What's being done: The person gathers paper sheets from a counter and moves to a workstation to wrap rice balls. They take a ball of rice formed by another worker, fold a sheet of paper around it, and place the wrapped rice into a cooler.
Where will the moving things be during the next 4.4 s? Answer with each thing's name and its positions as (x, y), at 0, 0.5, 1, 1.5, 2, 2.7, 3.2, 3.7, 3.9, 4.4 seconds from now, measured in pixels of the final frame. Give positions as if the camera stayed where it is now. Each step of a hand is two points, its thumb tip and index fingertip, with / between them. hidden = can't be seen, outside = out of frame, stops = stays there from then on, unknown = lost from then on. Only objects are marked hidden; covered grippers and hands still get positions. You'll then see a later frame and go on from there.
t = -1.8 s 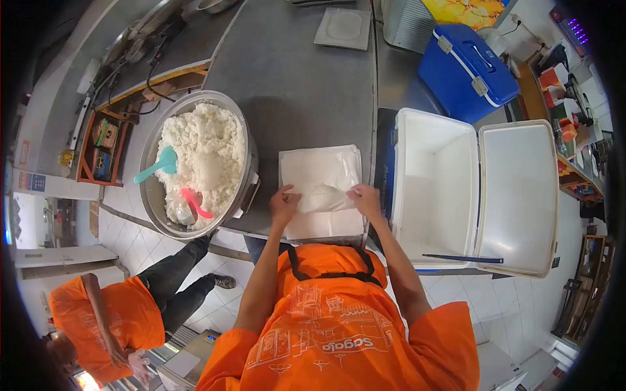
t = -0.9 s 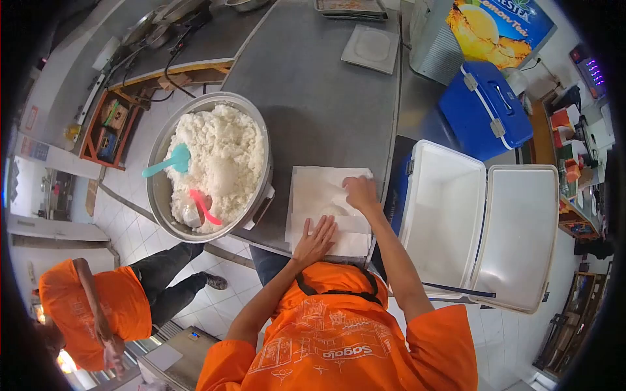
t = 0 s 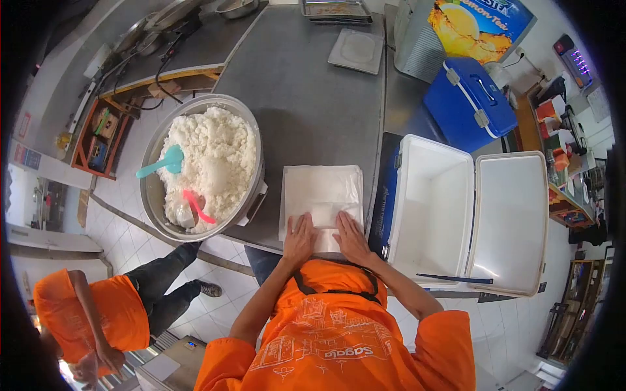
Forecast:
white paper wrap with rice ball: (324, 215) (323, 217) (322, 214) (327, 218) (345, 205) (429, 191) (428, 183) stops
left hand: (315, 232)/(311, 216) (307, 227)/(310, 218) (308, 215)/(307, 202) (313, 215)/(318, 201) (329, 209)/(328, 198) (343, 238)/(330, 210) (341, 249)/(322, 217) (336, 247)/(330, 208) (327, 249)/(322, 222) (314, 251)/(315, 235)
right hand: (334, 233)/(336, 217) (340, 227)/(336, 216) (335, 210)/(334, 204) (336, 217)/(334, 210) (332, 211)/(338, 202) (420, 184)/(423, 187) (427, 181)/(422, 185) (421, 189)/(409, 193) (395, 218)/(404, 209) (387, 228)/(405, 216)

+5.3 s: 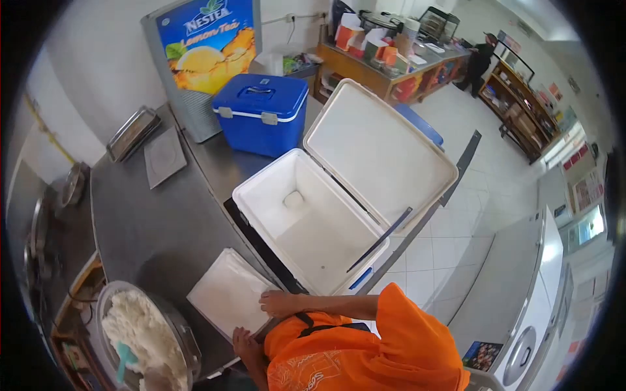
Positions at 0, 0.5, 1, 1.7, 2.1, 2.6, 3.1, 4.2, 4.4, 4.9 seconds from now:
white paper wrap with rice ball: (235, 294) (231, 293) (231, 294) (233, 295) (232, 294) (234, 294) (236, 296) (237, 300) (244, 305) (243, 300)
left hand: (249, 336)/(248, 332) (247, 333)/(246, 332) (246, 331)/(246, 331) (249, 331)/(247, 330) (247, 330)/(245, 331) (252, 332)/(249, 328) (249, 331)/(247, 330) (241, 310)/(239, 306) (230, 331)/(226, 330) (259, 323)/(241, 313)
right hand: (270, 314)/(266, 309) (263, 312)/(266, 307) (263, 312)/(264, 310) (262, 312)/(263, 309) (260, 311)/(262, 308) (263, 307)/(265, 306) (262, 306)/(260, 303) (265, 306)/(265, 305) (252, 294)/(256, 291) (245, 277)/(243, 268)

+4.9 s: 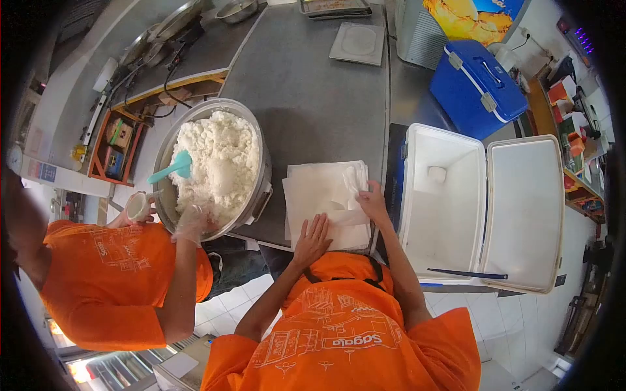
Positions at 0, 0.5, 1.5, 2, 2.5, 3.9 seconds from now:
white paper wrap with rice ball: (333, 208) (322, 206) (326, 207) (324, 212) (324, 208) (327, 220)
left hand: (330, 239)/(327, 219) (332, 238)/(327, 218) (332, 228)/(330, 210) (317, 221)/(321, 214) (312, 209)/(311, 204) (320, 220)/(322, 205)
right hand: (359, 195)/(364, 187) (345, 185)/(346, 171) (332, 185)/(327, 175) (334, 220)/(327, 212) (339, 201)/(335, 192) (335, 213)/(330, 209)

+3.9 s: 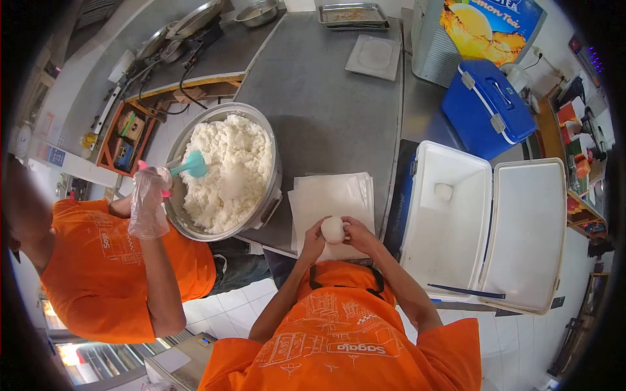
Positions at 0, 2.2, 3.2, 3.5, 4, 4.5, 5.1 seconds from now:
white paper wrap with rice ball: (333, 230) (444, 206) stops
left hand: (326, 230)/(329, 215) (310, 248)/(309, 243) (306, 221)/(303, 217) (331, 244)/(330, 228) (338, 235)/(334, 219) (337, 238)/(334, 224) (327, 234)/(325, 219)
right hand: (341, 224)/(337, 219) (430, 203)/(435, 200) (356, 221)/(360, 222) (367, 227)/(372, 223) (350, 193)/(356, 178) (338, 209)/(334, 206) (343, 238)/(345, 219)

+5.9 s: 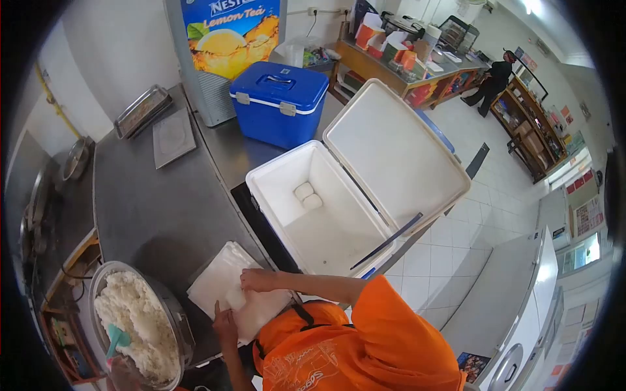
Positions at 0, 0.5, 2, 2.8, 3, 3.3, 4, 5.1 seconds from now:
white paper wrap with rice ball: (235, 296) (234, 305) (318, 215) stops
white paper wrap with rice ball: hidden hidden hidden (238, 291) (238, 291) (233, 290) (225, 301) (234, 296)
left hand: (231, 315)/(225, 306) (227, 309)/(222, 302) (257, 330)/(247, 317) (249, 337)/(248, 330) (249, 336)/(248, 333) (247, 332)/(246, 329) (241, 318)/(239, 308) (234, 329)/(230, 323)
right hand: (251, 291)/(242, 287) (246, 299)/(237, 296) (302, 219)/(307, 214) (318, 212)/(319, 216) (294, 218)/(297, 215) (264, 311)/(258, 302) (272, 307)/(265, 303) (264, 311)/(264, 306)

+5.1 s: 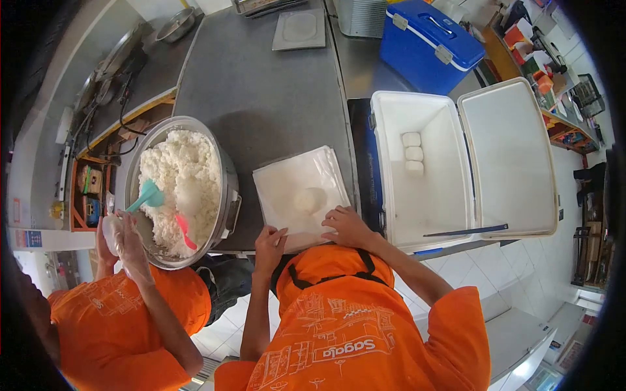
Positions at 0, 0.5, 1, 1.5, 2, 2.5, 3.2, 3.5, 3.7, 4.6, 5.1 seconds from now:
white paper wrap with rice ball: (306, 201) (306, 201) (306, 198) (305, 195) (300, 198) (301, 193) (305, 200) (297, 189) (300, 196) (306, 199) (310, 208)
left hand: (284, 235)/(284, 227) (281, 218)/(279, 217) (315, 227)/(311, 211) (320, 224)/(314, 204) (319, 224)/(312, 205) (319, 223)/(309, 202) (308, 219)/(297, 206) (295, 202)/(285, 184) (294, 202)/(290, 202) (293, 208)/(290, 200) (297, 210)/(299, 195)
right hand: (327, 231)/(329, 227) (318, 225)/(321, 215) (343, 196)/(347, 193) (317, 166)/(313, 151) (310, 192)/(306, 189) (298, 172)/(297, 166) (320, 215)/(315, 197) (309, 181)/(308, 178) (312, 193)/(311, 189) (317, 193)/(313, 187) (320, 200)/(323, 196)

